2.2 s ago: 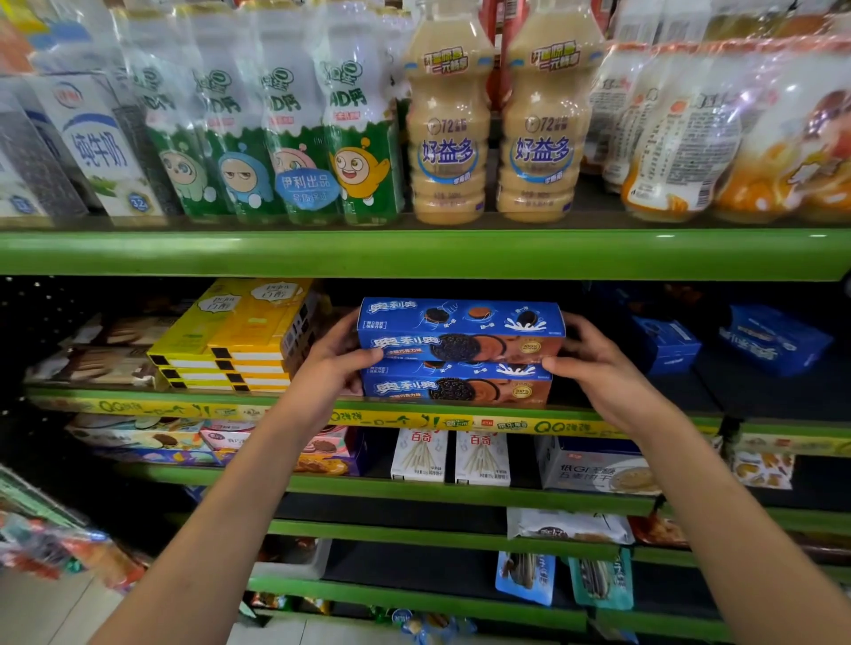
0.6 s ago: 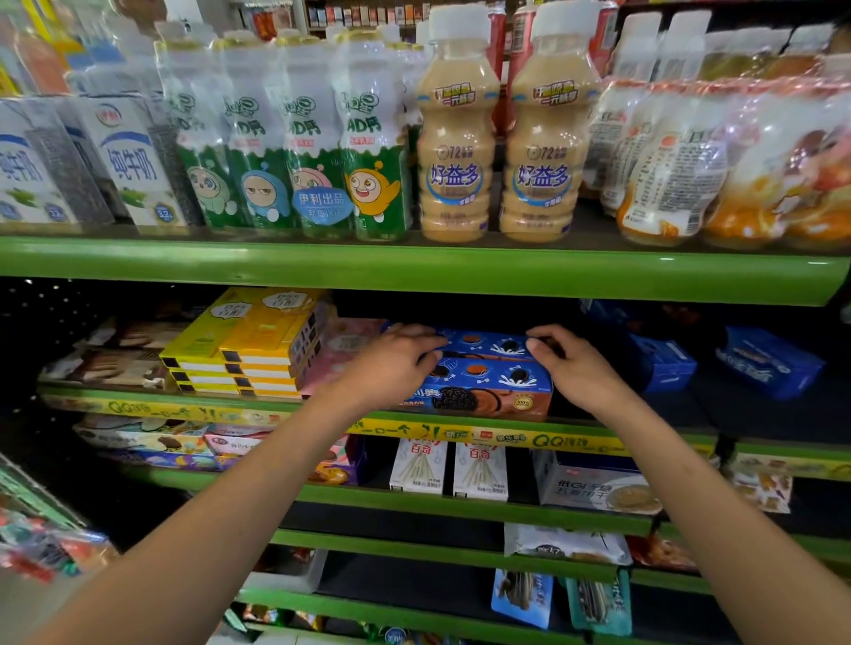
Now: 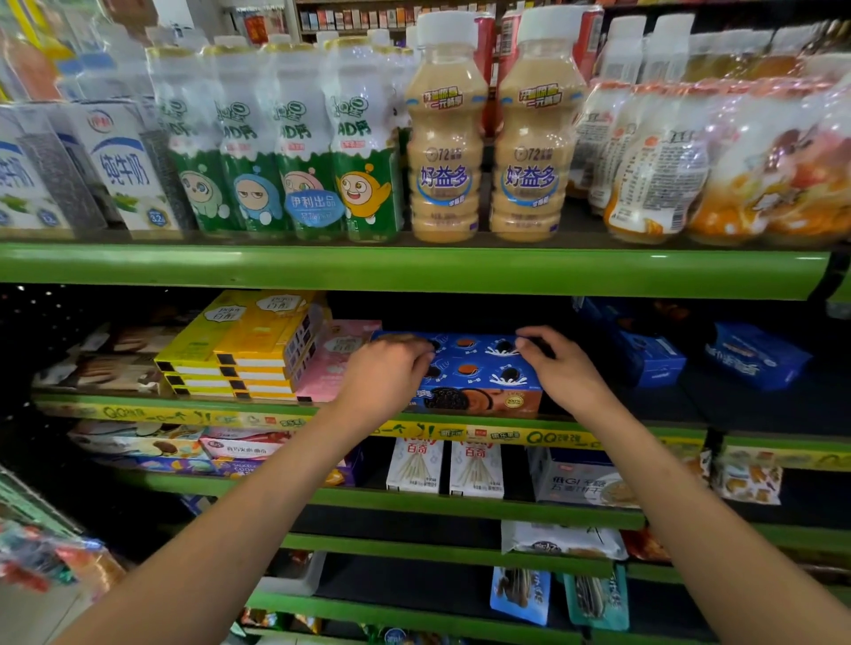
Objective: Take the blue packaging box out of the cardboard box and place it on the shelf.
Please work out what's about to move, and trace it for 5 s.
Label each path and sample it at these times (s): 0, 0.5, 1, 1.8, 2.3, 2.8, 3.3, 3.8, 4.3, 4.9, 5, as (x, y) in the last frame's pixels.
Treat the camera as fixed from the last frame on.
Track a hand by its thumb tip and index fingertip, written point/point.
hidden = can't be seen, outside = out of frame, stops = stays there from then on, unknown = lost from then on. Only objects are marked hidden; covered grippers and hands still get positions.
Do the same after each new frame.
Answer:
blue chocolate Oreo box: (465, 344) (436, 349) stops
blue chocolate Oreo box: (638, 348) (638, 348) (646, 343) (658, 373) (746, 369) (683, 372) (611, 360) (567, 355) (589, 350) (570, 342) (564, 345)
blue chocolate Oreo box: (758, 355) (758, 355) (758, 355) (758, 355) (758, 355) (758, 355) (748, 347) (702, 346) (657, 379) (619, 330) (619, 339)
left hand: (425, 352)/(430, 349) (494, 357)/(487, 332) (497, 358)/(490, 331) (584, 371)/(584, 346) (689, 409)/(708, 354) (614, 381)/(591, 339) (523, 345)/(510, 332) (479, 343)/(477, 333) (491, 339)/(495, 335) (480, 335)/(486, 331) (478, 336)/(481, 333)
right hand: (518, 337)/(512, 332) (525, 343)/(513, 331) (649, 375)/(671, 347) (686, 376)/(698, 351) (705, 431)/(714, 357) (731, 401)/(730, 342) (735, 373)/(787, 335) (777, 335)/(799, 329) (678, 330)/(692, 323) (643, 384)/(652, 304) (655, 396)/(657, 310)

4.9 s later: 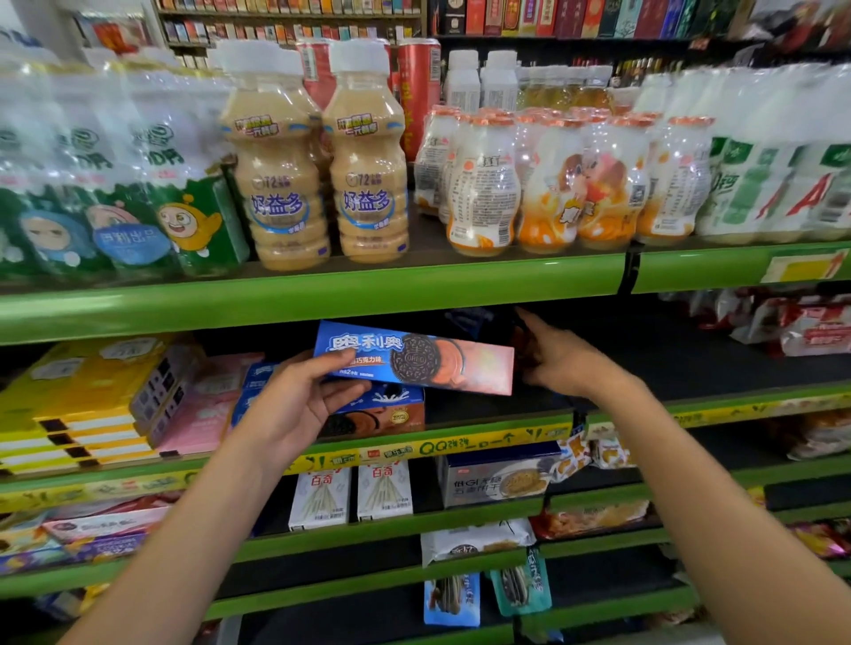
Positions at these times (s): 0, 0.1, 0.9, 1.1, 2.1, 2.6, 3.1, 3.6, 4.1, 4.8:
blue chocolate Oreo box: (415, 358) (413, 360) (379, 384) (361, 401) (334, 468) (337, 485) (345, 530) (352, 534) (356, 525) (370, 532)
blue chocolate Oreo box: (495, 332) (496, 340) (459, 338) (415, 345) (339, 394) (332, 413) (344, 458) (351, 464) (355, 456) (368, 462)
left hand: (351, 358)/(358, 353) (348, 359)/(355, 355) (306, 387)/(316, 374) (282, 407)/(294, 389) (225, 442)/(241, 420) (214, 452)/(242, 450) (235, 497)/(268, 488) (244, 500)/(273, 485) (249, 493)/(276, 478) (265, 497)/(287, 483)
right hand: (518, 380)/(518, 305) (529, 388)/(523, 310) (518, 355)/(509, 324) (480, 359)/(465, 327) (424, 444)/(401, 375) (424, 409)/(423, 365) (432, 437)/(424, 414) (440, 441)/(433, 420) (444, 433)/(437, 411) (448, 450)/(447, 423)

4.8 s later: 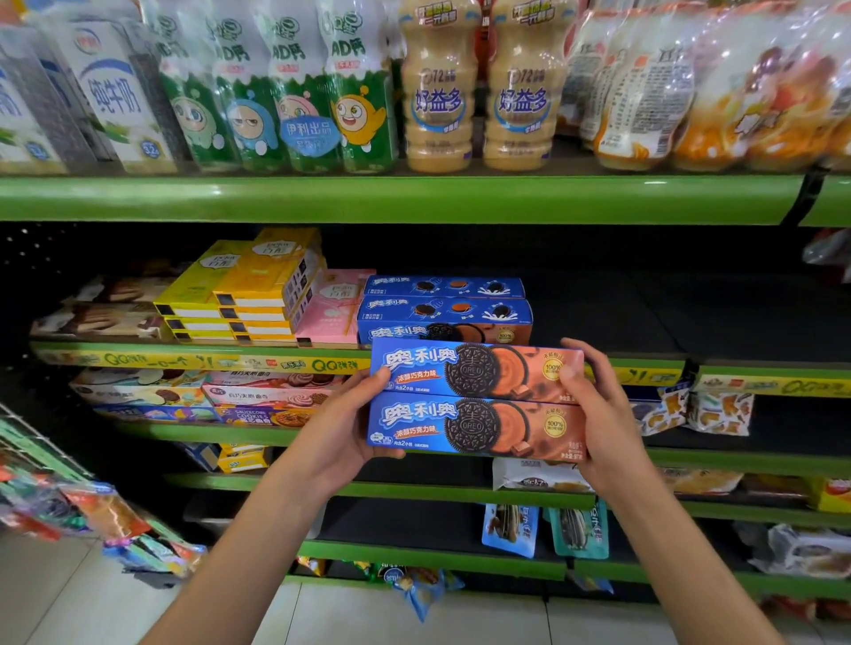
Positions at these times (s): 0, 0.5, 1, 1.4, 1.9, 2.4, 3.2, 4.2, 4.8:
blue chocolate Oreo box: (476, 427) (456, 446) (455, 447) (451, 453) (439, 473) (434, 442) (427, 427) (443, 419) (456, 419)
blue chocolate Oreo box: (476, 370) (453, 391) (453, 392) (448, 398) (472, 381) (468, 377) (465, 372) (466, 354) (464, 365)
left hand: (394, 377)/(402, 377) (374, 402)/(386, 403) (374, 402)/(387, 405) (388, 412)/(383, 400) (370, 464)/(362, 383) (363, 446)/(352, 377) (358, 431)/(348, 369) (360, 400)/(360, 359) (367, 388)/(380, 377)
right hand: (558, 367)/(557, 345) (525, 387)/(528, 367) (527, 387)/(527, 367) (515, 411)/(521, 364) (537, 420)/(544, 366) (532, 417)/(539, 362) (529, 412)/(534, 356) (539, 390)/(526, 334) (541, 348)/(534, 345)

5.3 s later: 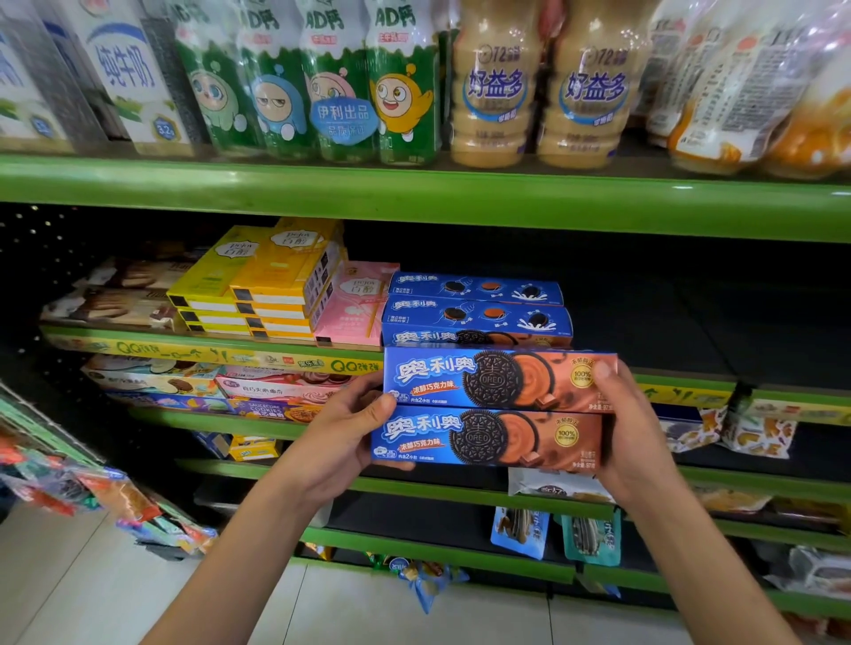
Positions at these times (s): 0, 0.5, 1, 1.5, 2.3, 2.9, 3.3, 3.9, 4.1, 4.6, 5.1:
blue chocolate Oreo box: (485, 438) (435, 405) (471, 277) (480, 309) (482, 293) (481, 257) (478, 265) (477, 269) (477, 268) (475, 268) (478, 260)
blue chocolate Oreo box: (499, 379) (534, 351) (544, 239) (492, 261) (484, 248) (482, 246) (482, 246) (485, 251) (483, 250) (482, 251) (476, 244)
left hand: (401, 404)/(406, 384) (320, 379)/(344, 347) (380, 286)/(383, 244) (423, 316)/(398, 254) (414, 306)/(398, 250) (426, 258)/(420, 262) (420, 244)/(429, 244) (417, 266)/(428, 264) (417, 263)/(424, 263) (411, 262)/(420, 261) (448, 276)/(456, 255)
right hand: (587, 366)/(575, 363) (632, 352)/(615, 344) (578, 243)/(569, 222) (583, 284)/(553, 260) (551, 326)/(564, 240) (543, 279)/(524, 272) (542, 252)/(533, 248) (545, 241)/(535, 250) (543, 243)/(535, 247) (542, 243)/(534, 253) (547, 282)/(544, 260)

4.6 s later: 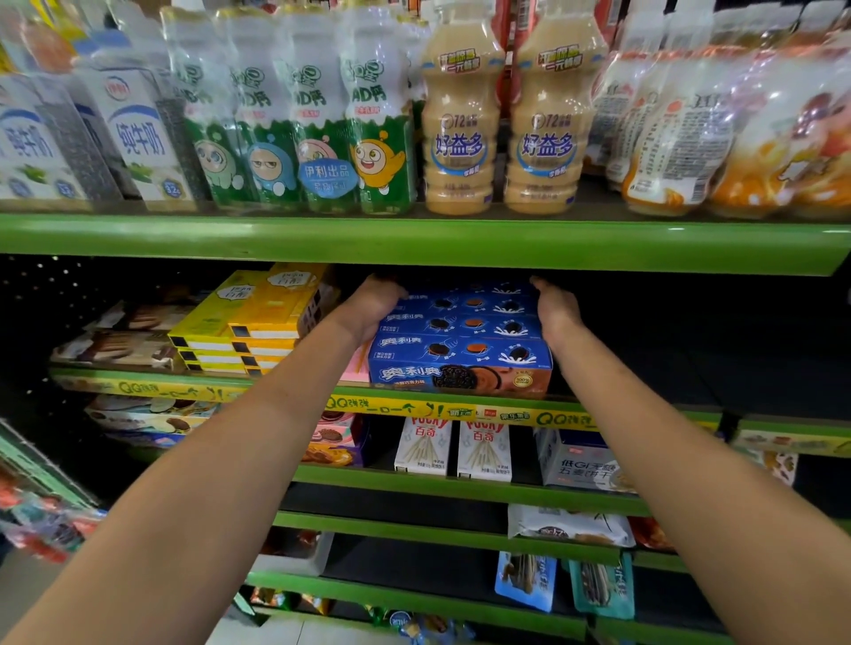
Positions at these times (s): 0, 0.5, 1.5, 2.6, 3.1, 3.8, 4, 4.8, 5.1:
left hand: (401, 300)/(410, 299) (432, 313)/(441, 293) outside outside outside outside outside outside outside
right hand: (526, 280)/(520, 289) (530, 317)/(527, 296) outside outside outside outside outside outside outside

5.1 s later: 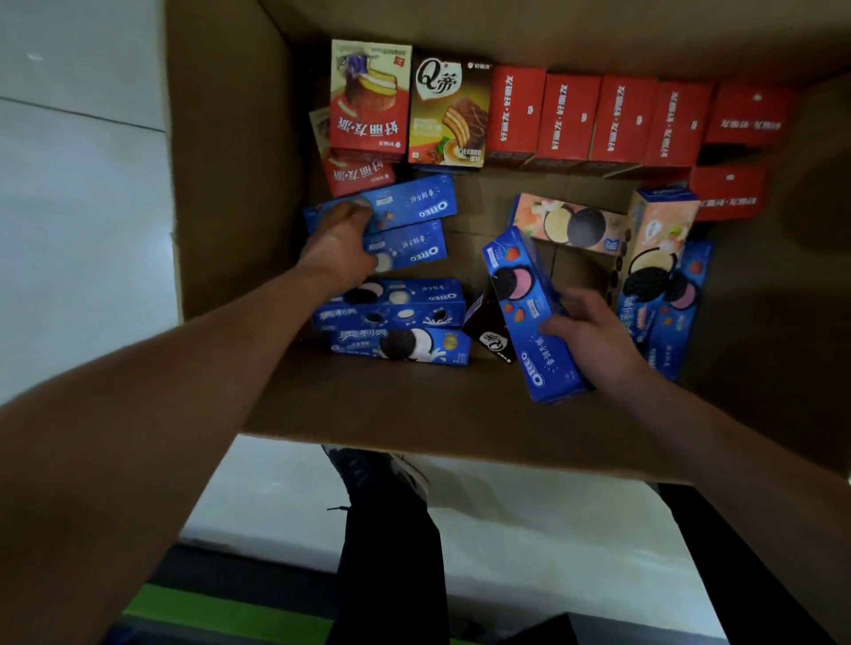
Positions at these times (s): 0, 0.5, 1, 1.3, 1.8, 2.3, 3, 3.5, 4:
blue strawberry Oreo box: (535, 314) (558, 328) (613, 290) (696, 303) (654, 286) (677, 311) (640, 307) (639, 305) (727, 328)
blue strawberry Oreo box: (679, 306) (679, 306) (679, 306) (679, 306) (679, 306) (683, 300) (687, 293) (681, 293) (712, 354)
blue chocolate Oreo box: (386, 206) (405, 253) (415, 275) (414, 275) (436, 261) (556, 283) (523, 334) (529, 340) (540, 349)
blue original Oreo box: (392, 249) (400, 289) (453, 322) stops
peach and blue Oreo box: (652, 263) (652, 263) (652, 263) (652, 263) (652, 263) (652, 263) (574, 312) (583, 315) (487, 406)
left hand: (375, 256)/(368, 210) (405, 278)/(390, 229) (417, 295)/(415, 253) (420, 298)/(418, 254) (451, 290)/(431, 248) (566, 313)/(592, 282) (545, 357)/(538, 297) (568, 358)/(551, 308) (589, 342)/(545, 292)
right hand: (538, 321)/(553, 291) (564, 336)/(573, 315) (617, 323)/(635, 280) (665, 335)/(708, 303) (642, 311)/(674, 290) (642, 320)/(676, 315) (617, 328)/(659, 320) (625, 320)/(629, 306) (729, 346)/(668, 339)

